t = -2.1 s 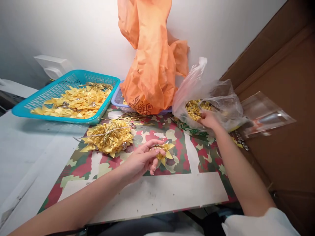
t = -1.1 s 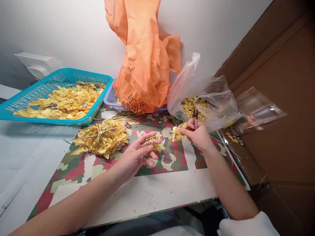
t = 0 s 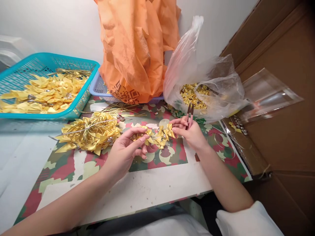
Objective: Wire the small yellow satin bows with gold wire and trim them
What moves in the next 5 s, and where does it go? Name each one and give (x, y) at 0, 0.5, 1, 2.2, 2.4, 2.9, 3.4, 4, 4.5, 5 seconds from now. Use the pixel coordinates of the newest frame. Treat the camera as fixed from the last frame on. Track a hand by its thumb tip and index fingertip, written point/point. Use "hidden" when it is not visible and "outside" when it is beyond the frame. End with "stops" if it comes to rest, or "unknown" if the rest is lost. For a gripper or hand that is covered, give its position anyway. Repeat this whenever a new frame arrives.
small pink-handled thread snips: (190, 117) (180, 128) (179, 127) (168, 140) (178, 135) (175, 141) (188, 155) (161, 142) (164, 142) (166, 139)
gold wire strung with yellow satin bows: (145, 136) (147, 138) (151, 139) (144, 139) (147, 142) (144, 140) (154, 143) (152, 145) stops
small clump of yellow satin bows: (165, 133) (165, 133) (165, 133) (165, 133) (165, 133) (159, 138) (161, 133) stops
left hand: (151, 138)/(147, 133) (154, 140)/(151, 136) (154, 141)/(149, 135) (157, 145)/(148, 131) (150, 137)/(144, 128) (151, 138)/(149, 137) (159, 148)/(156, 142) (157, 147)/(157, 138) (157, 148)/(157, 137) (156, 146)/(152, 138)
right hand: (172, 129)/(186, 127) (157, 140)/(173, 140) (158, 142)/(173, 137) (153, 150)/(167, 152) (159, 146)/(172, 147) (166, 142)/(175, 146) (162, 146)/(178, 156) (163, 144)/(169, 150) (165, 142)/(176, 150) (167, 137)/(177, 146)

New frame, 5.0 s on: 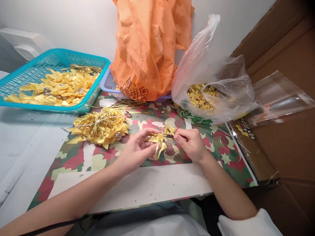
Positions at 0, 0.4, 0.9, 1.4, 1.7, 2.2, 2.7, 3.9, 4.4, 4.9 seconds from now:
small pink-handled thread snips: (172, 137) (174, 139) (171, 141) (170, 142) (180, 133) (191, 128) (195, 120) (205, 118) (180, 123) (207, 131)
gold wire strung with yellow satin bows: (158, 143) (155, 140) (156, 143) (157, 143) (159, 143) (157, 136) (151, 135) stops
left hand: (163, 144)/(159, 136) (160, 141)/(156, 140) (164, 149)/(163, 139) (164, 148)/(163, 140) (165, 149)/(164, 143) (161, 139)/(159, 127) (154, 133)/(150, 118) (157, 134)/(158, 129) (158, 137)/(158, 132) (160, 138)/(159, 133)
right hand: (174, 135)/(183, 145) (173, 143)/(179, 143) (169, 145)/(179, 144) (170, 145)/(181, 147) (165, 144)/(179, 141) (168, 136)/(184, 138) (182, 126)/(194, 129) (185, 123)/(197, 127) (178, 128)/(186, 130) (185, 126)/(199, 137)

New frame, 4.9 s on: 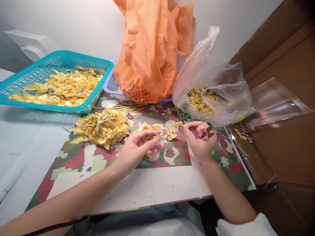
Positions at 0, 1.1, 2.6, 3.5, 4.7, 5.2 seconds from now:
small pink-handled thread snips: (207, 134) (187, 132) (171, 146) (170, 150) (180, 138) (173, 141)
gold wire strung with yellow satin bows: (153, 136) (161, 140) (160, 144) (158, 142) (159, 144) (159, 145)
left hand: (161, 139)/(160, 134) (162, 139)/(159, 143) (163, 142)/(157, 149) (161, 139)/(160, 138) (165, 145)/(160, 146) (164, 145)/(158, 146)
right hand: (185, 129)/(199, 139) (173, 138)/(180, 144) (166, 149)/(179, 151) (175, 144)/(165, 145) (180, 144)/(176, 143) (172, 143)/(176, 145)

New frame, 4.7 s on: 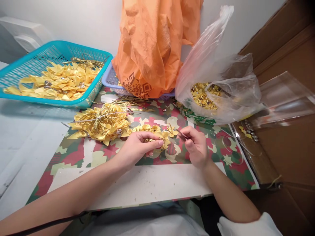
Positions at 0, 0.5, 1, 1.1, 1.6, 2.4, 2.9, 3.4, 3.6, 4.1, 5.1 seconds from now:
small pink-handled thread snips: (183, 135) (175, 138) (176, 139) (176, 140) (176, 139) (175, 142) (174, 141) (172, 141) (172, 142) (174, 140) (174, 145)
left hand: (166, 142)/(161, 143) (165, 142)/(159, 143) (165, 143)/(160, 144) (165, 143)/(160, 144) (164, 143)/(158, 145) (163, 146)/(158, 146) (163, 146)/(157, 146) (162, 146)/(156, 145) (162, 146)/(155, 145) (162, 145)/(155, 144) (164, 150)/(152, 144)
right hand: (183, 141)/(178, 140) (173, 140)/(178, 142) (174, 141)/(181, 143) (174, 141)/(181, 144) (173, 138)/(180, 145) (170, 142)/(177, 148) (169, 141)/(177, 150) (168, 142)/(176, 150) (168, 142)/(177, 150) (171, 140)/(179, 147) (164, 147)/(169, 149)

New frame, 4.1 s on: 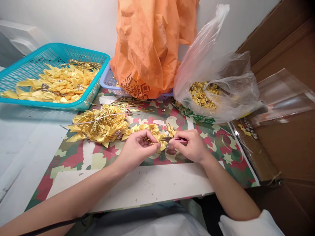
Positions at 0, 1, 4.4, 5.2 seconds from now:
small pink-handled thread snips: (173, 140) (174, 145) (271, 160) (191, 117)
gold wire strung with yellow satin bows: (159, 144) (158, 143) (157, 139) (161, 135)
left hand: (162, 146)/(155, 145) (164, 150)/(152, 145) (157, 134)/(150, 131) (161, 137)/(158, 132)
right hand: (170, 140)/(179, 146) (164, 147)/(168, 149) (240, 106)/(237, 107) (167, 128)/(186, 128)

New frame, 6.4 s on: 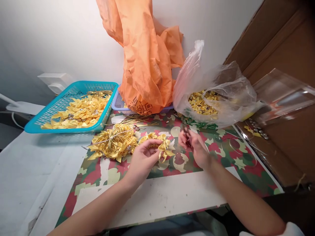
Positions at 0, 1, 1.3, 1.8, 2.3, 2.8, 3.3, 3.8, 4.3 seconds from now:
small pink-handled thread snips: (188, 136) (176, 158) (180, 138) (175, 146) (174, 147) (184, 131) (177, 146) stops
right hand: (188, 140)/(186, 146) (169, 157)/(163, 161) (179, 146)/(170, 144) (174, 148)/(177, 151) (173, 147)/(179, 154) (179, 134)/(183, 135) (175, 148)/(179, 146) (172, 149)/(176, 145) (171, 150)/(177, 145)

